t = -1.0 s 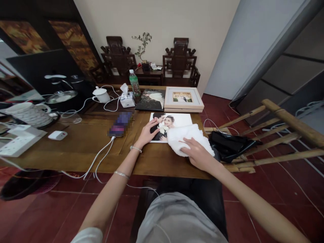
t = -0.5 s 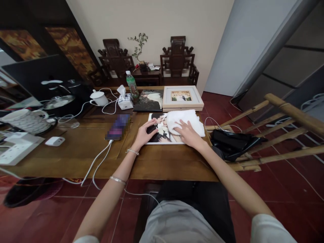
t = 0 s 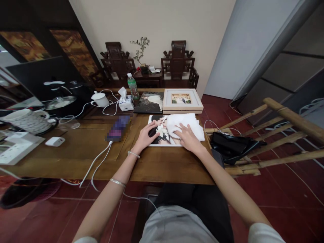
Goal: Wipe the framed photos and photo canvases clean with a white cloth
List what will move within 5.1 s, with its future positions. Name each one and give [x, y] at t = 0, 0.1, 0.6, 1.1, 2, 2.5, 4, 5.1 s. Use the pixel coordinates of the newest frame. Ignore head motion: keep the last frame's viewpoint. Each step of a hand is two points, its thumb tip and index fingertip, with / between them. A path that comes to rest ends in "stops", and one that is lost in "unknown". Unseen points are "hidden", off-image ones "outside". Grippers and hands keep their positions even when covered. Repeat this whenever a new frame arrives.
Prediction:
white cloth: [185, 127] [184, 127] [184, 140] [180, 128] [180, 138] [182, 124] [188, 134] [186, 117]
right hand: [184, 138]/[172, 133] [184, 138]/[172, 132] [187, 153]/[171, 149] [181, 139]/[169, 135] [182, 150]/[169, 148] [179, 134]/[169, 130] [193, 147]/[180, 144] [192, 125]/[181, 121]

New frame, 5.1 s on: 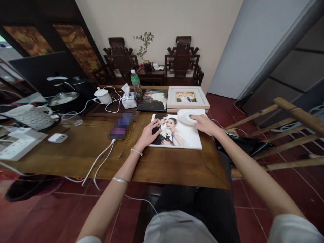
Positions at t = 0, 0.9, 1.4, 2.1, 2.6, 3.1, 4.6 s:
white cloth: [191, 117] [194, 119] [198, 144] [196, 127] [196, 129] [197, 132] [188, 134]
left hand: [162, 130]/[162, 122] [157, 128]/[160, 121] stops
right hand: [197, 124]/[186, 121] [199, 129]/[189, 125] [206, 161]/[190, 159] [199, 139]/[188, 134] [202, 140]/[189, 137] [200, 146]/[188, 142] [193, 146]/[178, 144]

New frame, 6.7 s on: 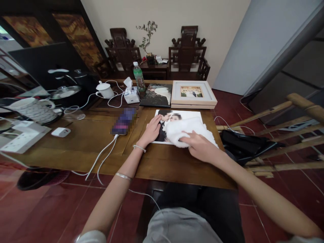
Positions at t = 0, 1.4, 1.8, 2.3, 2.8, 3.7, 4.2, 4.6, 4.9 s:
white cloth: [189, 132] [170, 110] [198, 113] [202, 141] [195, 111] [195, 115] [200, 136] [197, 128] [193, 110]
right hand: [193, 145]/[177, 142] [166, 115]/[157, 113] [199, 121]/[187, 117] [207, 158]/[191, 155] [199, 120]/[186, 116] [198, 125]/[185, 121] [204, 153]/[189, 150] [200, 139]/[185, 135] [196, 120]/[184, 115]

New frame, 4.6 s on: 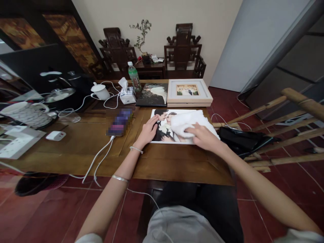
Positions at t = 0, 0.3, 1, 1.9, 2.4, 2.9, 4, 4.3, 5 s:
white cloth: [193, 126] [190, 109] [191, 137] [185, 137] [178, 116] [180, 128] [172, 134] [192, 130] [170, 109]
left hand: [157, 124]/[161, 117] [157, 124]/[161, 117] [157, 124]/[162, 117] [158, 124]/[162, 117] [157, 124]/[161, 117] [157, 124]/[162, 117] [152, 117]/[157, 113] [160, 123]/[162, 117] [159, 125]/[162, 117]
right hand: [197, 136]/[182, 133] [193, 118]/[180, 113] [195, 152]/[179, 149] [186, 152]/[170, 149] [176, 124]/[166, 122] [178, 142]/[166, 138] [175, 148]/[160, 149] [196, 140]/[182, 140] [169, 113]/[162, 114]

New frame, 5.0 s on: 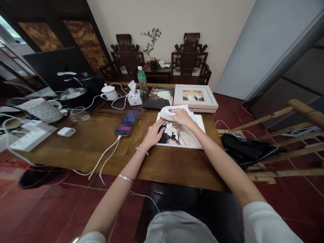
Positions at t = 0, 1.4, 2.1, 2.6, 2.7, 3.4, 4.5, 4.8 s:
white cloth: [176, 113] [197, 115] [199, 136] [190, 115] [191, 122] [186, 123] [186, 131] [183, 119]
right hand: [175, 117]/[168, 117] [199, 121]/[189, 118] [204, 147]/[189, 143] [190, 120]/[180, 118] [191, 130]/[180, 127] [186, 130]/[175, 128] [186, 140]/[174, 137] [177, 127]/[169, 124]

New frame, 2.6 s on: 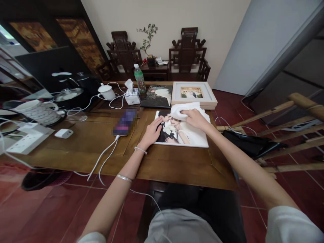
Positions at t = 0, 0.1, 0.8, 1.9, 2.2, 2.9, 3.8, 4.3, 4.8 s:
white cloth: [189, 112] [190, 120] [184, 121] [185, 129] [181, 117] [202, 132] [191, 113] [205, 148] [194, 115]
right hand: [188, 118]/[178, 116] [190, 128]/[178, 125] [184, 128]/[174, 126] [184, 138]/[173, 135] [175, 125]/[167, 122] [207, 143]/[193, 141] [195, 115]/[185, 113] [213, 163]/[198, 160] [198, 117]/[187, 115]

